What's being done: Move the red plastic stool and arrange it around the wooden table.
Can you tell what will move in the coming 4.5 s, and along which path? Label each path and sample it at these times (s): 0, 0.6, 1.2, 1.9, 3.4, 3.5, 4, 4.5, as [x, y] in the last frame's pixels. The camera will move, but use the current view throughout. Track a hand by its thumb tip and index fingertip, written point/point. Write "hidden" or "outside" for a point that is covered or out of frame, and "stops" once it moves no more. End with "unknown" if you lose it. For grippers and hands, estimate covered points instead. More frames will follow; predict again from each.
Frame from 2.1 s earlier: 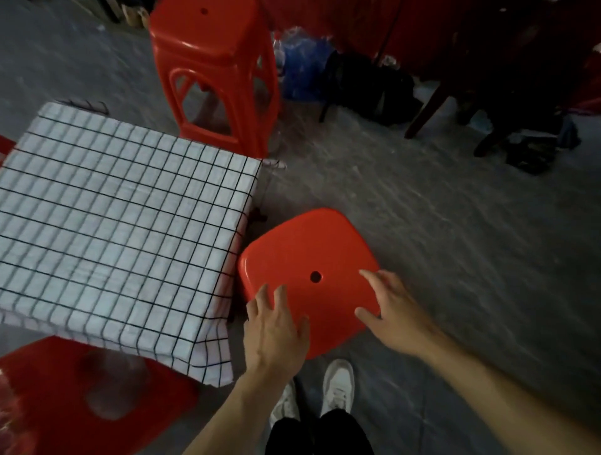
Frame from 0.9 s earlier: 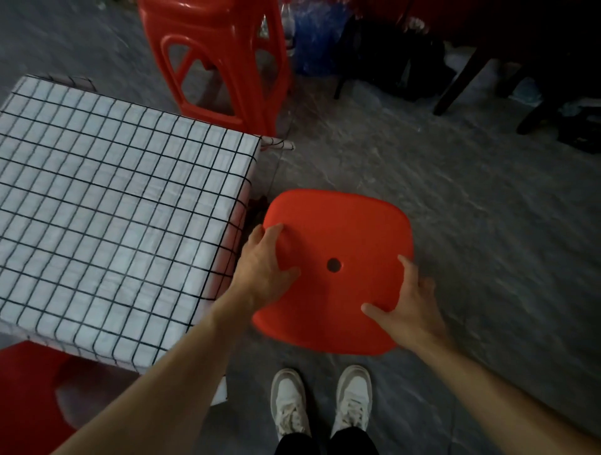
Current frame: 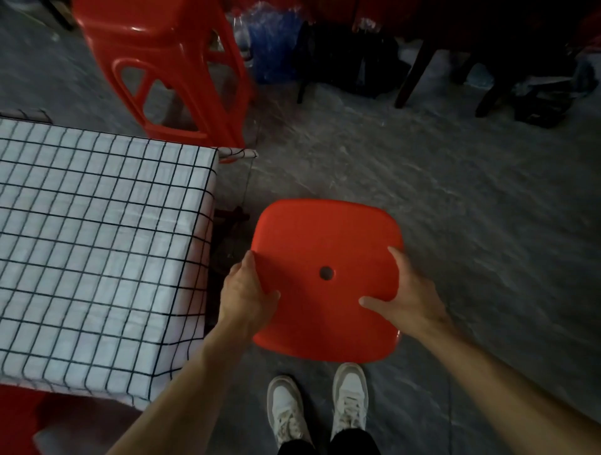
plain red plastic stool: [327, 274] [367, 284] [370, 285] [376, 289] [359, 283] stops
left hand: [278, 292]/[254, 254] [318, 305]/[292, 257] [328, 303]/[305, 256] [353, 314]/[316, 260] unknown
right hand: [357, 301]/[391, 244] [389, 317]/[433, 260] [393, 318]/[443, 261] [400, 327]/[447, 271] unknown

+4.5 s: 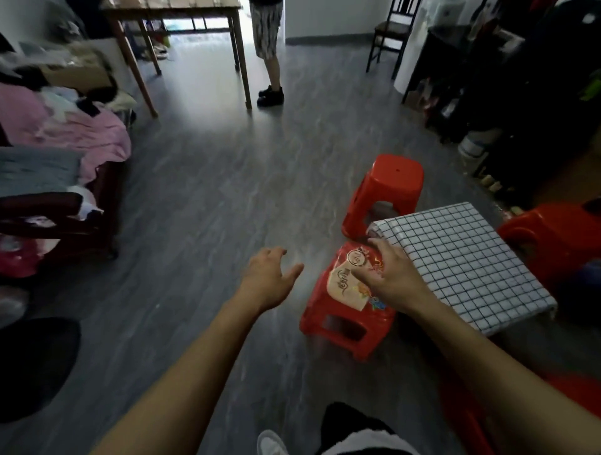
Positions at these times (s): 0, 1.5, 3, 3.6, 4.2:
red stool with floral seat: [357, 286] [357, 286] [357, 286] [354, 301] [364, 303]
left hand: [300, 261]/[283, 249] [302, 106]/[308, 104] [375, 243]/[394, 248] [376, 261]/[393, 268] [385, 272]/[407, 282]
right hand: [352, 269]/[369, 240] [318, 127]/[341, 130] [359, 260]/[371, 277] [358, 283]/[366, 305] [356, 283]/[360, 305]

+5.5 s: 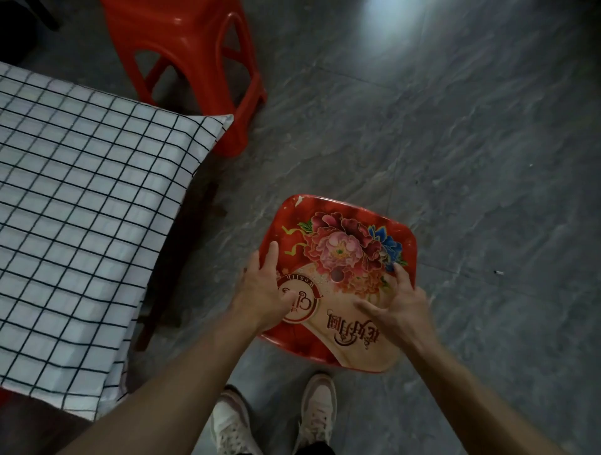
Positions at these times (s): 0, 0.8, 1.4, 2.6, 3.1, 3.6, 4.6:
red stool with floral seat: [337, 280] [322, 283] [322, 283] hidden hidden hidden hidden
plain red plastic stool: outside outside outside [16, 441] [10, 439] [5, 423] [2, 444]
left hand: [297, 291]/[269, 238] [104, 304]/[76, 256] outside outside outside outside outside
right hand: [348, 301]/[394, 259] [161, 306]/[185, 244] outside outside outside outside outside

